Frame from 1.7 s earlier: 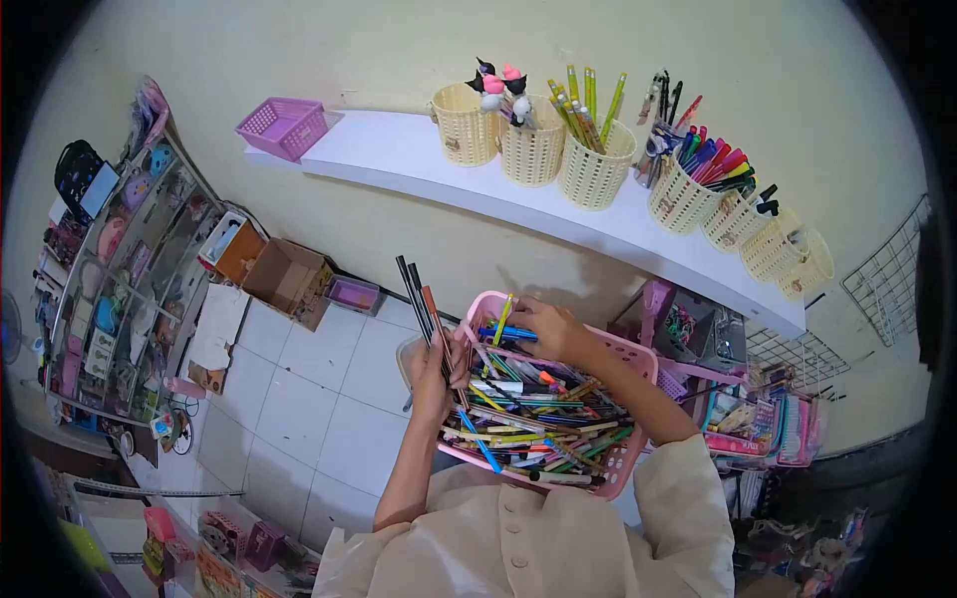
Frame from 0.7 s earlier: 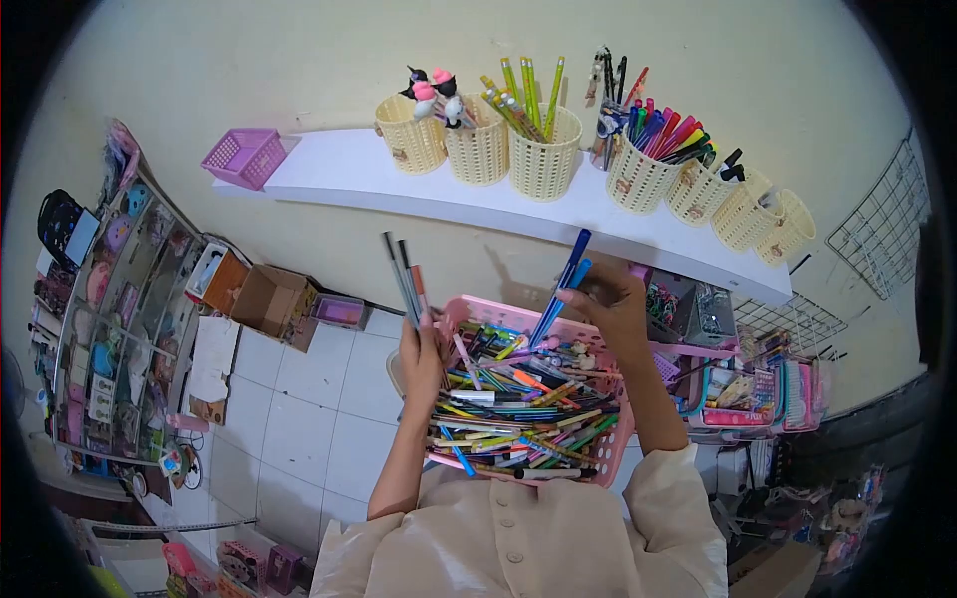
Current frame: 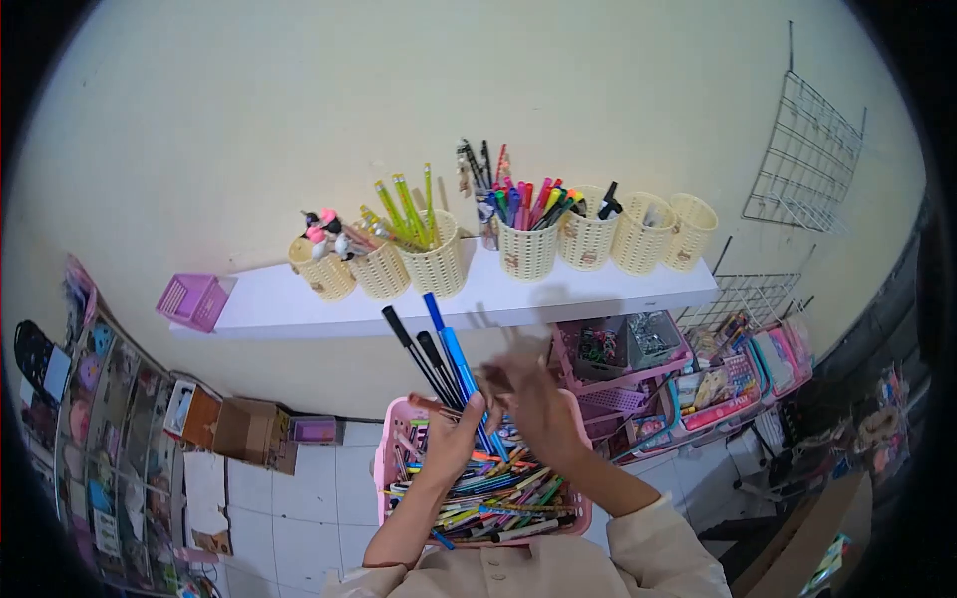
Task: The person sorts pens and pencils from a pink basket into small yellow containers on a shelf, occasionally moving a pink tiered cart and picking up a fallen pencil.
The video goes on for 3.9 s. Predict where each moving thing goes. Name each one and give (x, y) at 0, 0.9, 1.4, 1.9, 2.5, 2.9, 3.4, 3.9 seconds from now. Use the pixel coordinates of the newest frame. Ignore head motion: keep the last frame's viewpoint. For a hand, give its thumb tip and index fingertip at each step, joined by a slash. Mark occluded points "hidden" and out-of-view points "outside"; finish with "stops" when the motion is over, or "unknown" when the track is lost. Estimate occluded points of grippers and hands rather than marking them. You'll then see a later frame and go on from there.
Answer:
bunch of black and brown markers: (434, 374) (472, 168) (535, 152) hidden hidden hidden hidden hidden
pair of blue markers: (464, 374) (482, 152) hidden hidden hidden hidden hidden hidden
left hand: (480, 392)/(487, 400) (507, 137)/(507, 169) (554, 130)/(524, 97) (532, 155)/(526, 160) (540, 181)/(539, 156) (463, 426)/(470, 413) (407, 494)/(415, 483) (439, 512)/(433, 498)
right hand: (533, 364)/(494, 363) (603, 319)/(576, 312) (613, 325)/(610, 312) (530, 250)/(574, 211) (543, 278)/(572, 227) (531, 448)/(518, 439) (515, 479)/(504, 467) (527, 471)/(508, 463)

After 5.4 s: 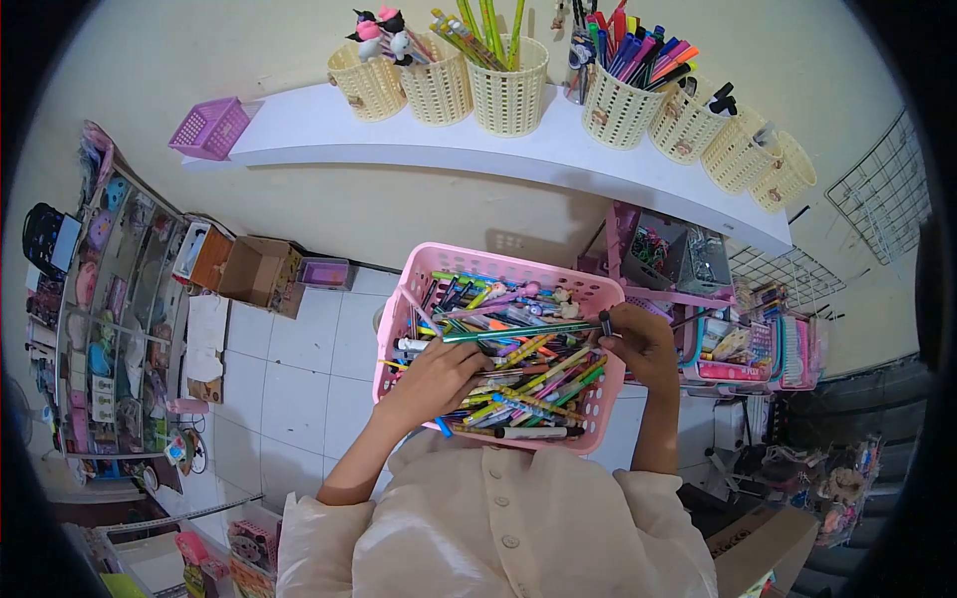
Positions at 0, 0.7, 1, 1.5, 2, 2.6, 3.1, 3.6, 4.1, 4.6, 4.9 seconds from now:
green marker: (516, 332) (533, 297) (525, 283) (435, 289) (491, 314) (610, 155) outside hidden hidden hidden hidden
brown marker: hidden (490, 330) (416, 292) (420, 276) (483, 308) (579, 170) outside hidden hidden hidden hidden
dark blue marker: (606, 324) (624, 316) (628, 320) (608, 328) (504, 319) (605, 151) outside hidden hidden hidden hidden
bunch of yellow and green pencils: hidden hidden hidden hidden hidden hidden hidden hidden (555, 349) (542, 348) (536, 352)
left hand: (480, 383)/(485, 366) (465, 342)/(455, 328) (414, 294)/(428, 287) (415, 270)/(440, 266) (481, 297)/(502, 290) (628, 209)/(626, 210) (644, 14)/(620, 2) (682, 20)/outside (680, 19)/outside (531, 412)/(540, 386) (541, 405)/(547, 391)
right hand: (600, 346)/(595, 319) (615, 329)/(614, 305) (609, 337)/(615, 311) (594, 346)/(594, 341) (532, 359)/(505, 351) (644, 296)/(622, 277) (717, 338)/(711, 315) (667, 121)/(718, 82) (623, 214)/(635, 174) (553, 351)/(542, 337) (548, 346)/(541, 333)

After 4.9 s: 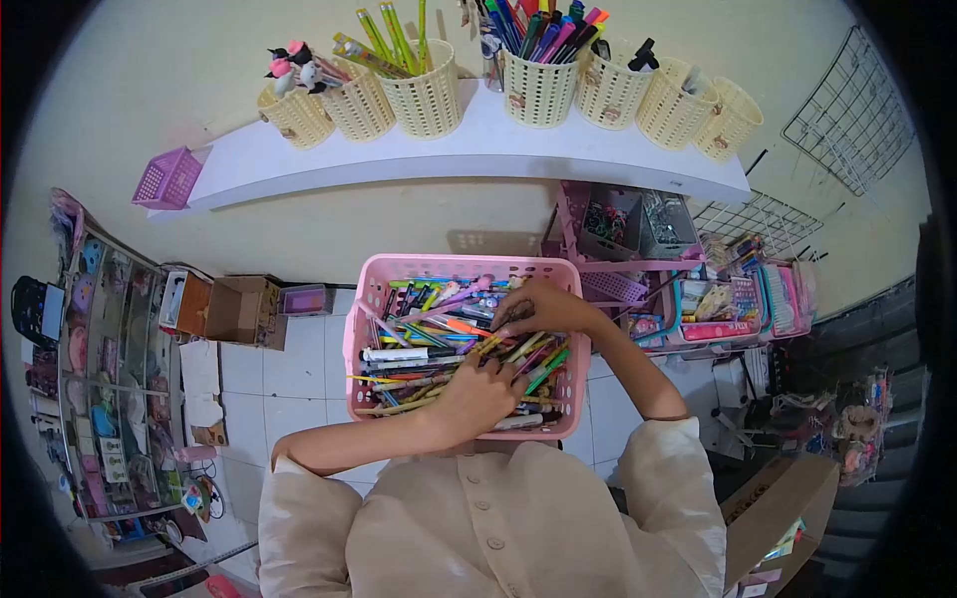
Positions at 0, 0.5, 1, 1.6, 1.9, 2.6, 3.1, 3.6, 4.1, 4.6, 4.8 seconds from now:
bunch of yellow and green pencils: (490, 344) (510, 323) (512, 299) (278, 319) (288, 351) (338, 296) (299, 321) (269, 340) (276, 335) (312, 306) (318, 291)
left hand: (506, 395)/(509, 381) (496, 378)/(508, 362) (498, 317)/(493, 290) (287, 329)/(310, 333) (297, 360)/(320, 363) (362, 313)/(378, 301) unknown
right hand: (505, 336)/(497, 324) (545, 299)/(537, 290) (598, 276)/(595, 256) (455, 416)/(441, 399) (446, 405)/(429, 388) (345, 283)/(337, 254) (427, 399)/(427, 395) (431, 387)/(432, 385) (416, 366)/(415, 360) (562, 260)/(581, 242) (548, 292)/(552, 276)

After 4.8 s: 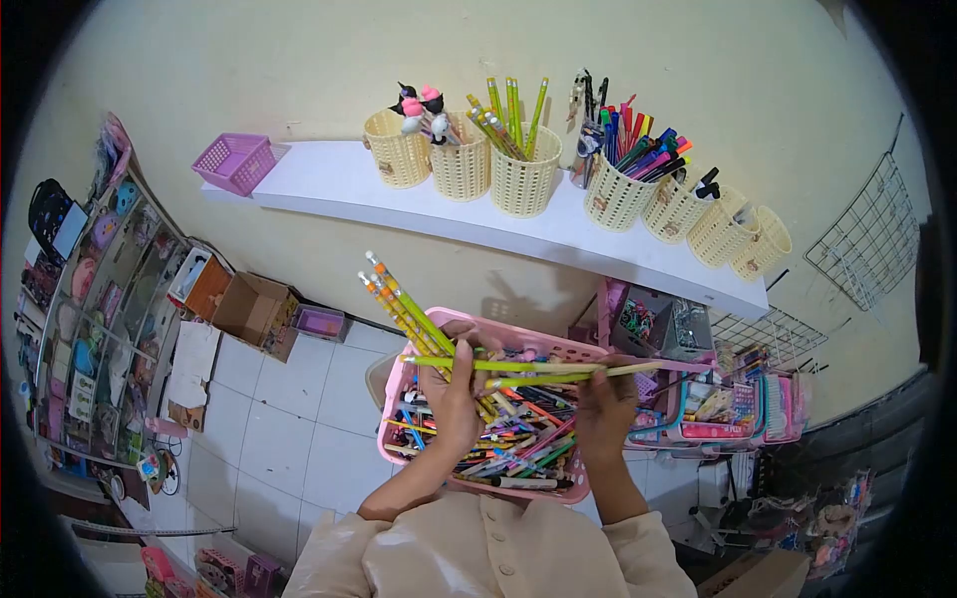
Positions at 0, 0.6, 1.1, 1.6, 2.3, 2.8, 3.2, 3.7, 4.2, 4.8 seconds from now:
bunch of yellow and green pencils: (426, 332) (426, 344) (347, 379) (299, 381) (284, 389) (342, 379) (407, 376) (304, 386) (315, 384) (424, 384)
left hand: (451, 334)/(468, 335) (412, 325)/(448, 338) (330, 356)/(370, 383) (290, 366)/(324, 387) (288, 372)/(303, 396) (342, 364)/(363, 381) (406, 368)/(438, 388) (295, 368)/(321, 390) (310, 364)/(330, 387) (437, 374)/(450, 399)
right hand: (606, 374)/(610, 361) (493, 439)/(471, 435) (505, 369)/(475, 354) (441, 402)/(429, 391) (416, 447)/(409, 438) (465, 394)/(463, 380) (469, 466)/(442, 459) (457, 467)/(439, 446) (451, 434)/(440, 421) (628, 330)/(635, 313)

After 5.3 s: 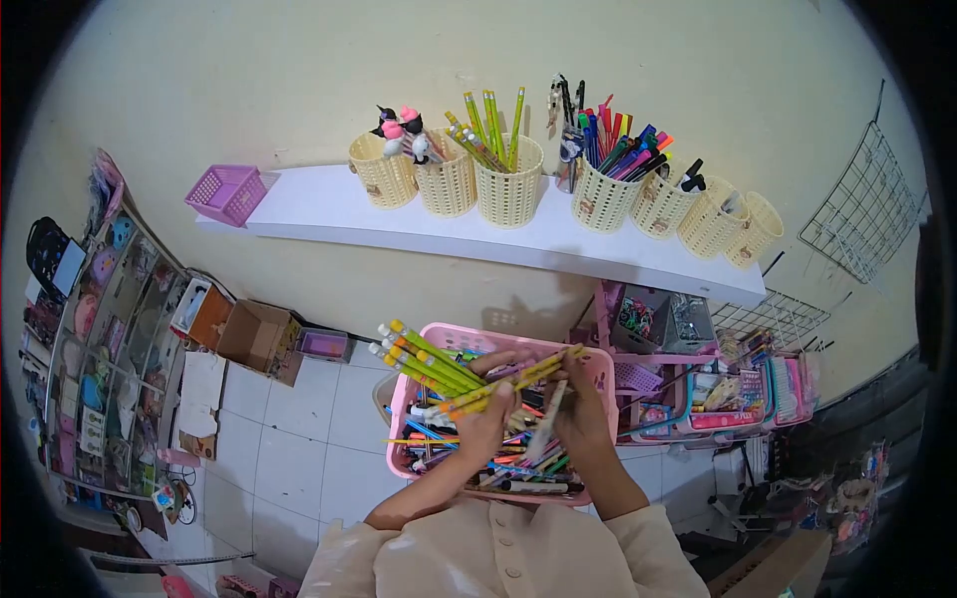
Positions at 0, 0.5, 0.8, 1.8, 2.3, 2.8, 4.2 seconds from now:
bunch of yellow and green pencils: (446, 374) (360, 352) (388, 356) (551, 345) (563, 288) (479, 296) (537, 85)
pale green pen: (547, 419) (568, 307) (498, 318) (614, 398) (819, 224) (769, 195) hidden
left hand: (508, 383)/(504, 360) (343, 337)/(377, 347) (375, 334)/(399, 347) (592, 371)/(589, 361) (608, 296)/(600, 317) (536, 270)/(537, 310) (577, 80)/(551, 83)
right hand: (578, 356)/(569, 353) (618, 329)/(614, 314) (561, 348)/(555, 334) (602, 373)/(615, 330) (825, 244)/(831, 240) (617, 314)/(607, 293) (525, 128)/(552, 73)

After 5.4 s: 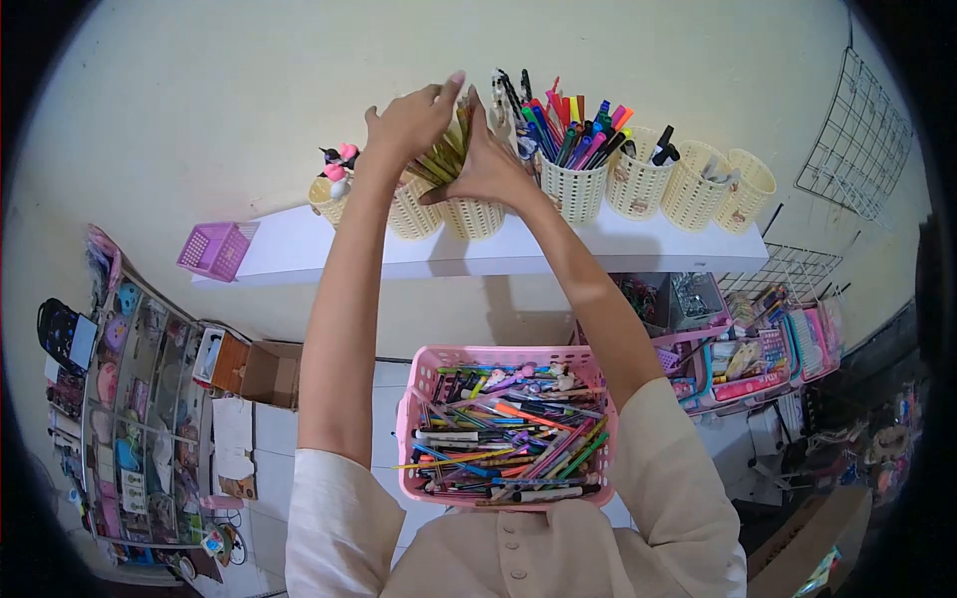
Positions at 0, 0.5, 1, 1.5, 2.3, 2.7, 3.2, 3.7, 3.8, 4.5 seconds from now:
lime green pencil: hidden hidden (479, 385) (444, 355) (453, 402) (484, 413) (464, 398) (396, 408) (393, 411) (468, 417)
lime green pencil: hidden hidden hidden hidden (573, 426) (555, 433) (469, 400) (389, 413) (386, 415) (461, 419)
yellow patterned pencil: hidden hidden hidden hidden hidden hidden hidden (519, 503) (515, 503) (561, 401)
left hand: (456, 84)/(428, 98) (465, 86)/(438, 77) (468, 374)/(469, 356) (457, 354)/(463, 344) (456, 383)/(473, 385) (459, 368)/(495, 385) (423, 362)/(444, 367) (359, 376)/(379, 378) (357, 378)/(376, 385) (442, 380)/(468, 392)
right hand: (428, 203)/(482, 91) (421, 144)/(443, 107) (500, 240)/(513, 183) (602, 434)/(589, 421) (585, 438)/(576, 422) (562, 425)/(550, 413) (580, 384)/(570, 368) (576, 465)/(563, 450) (548, 500)/(536, 486) (574, 365)/(564, 362)

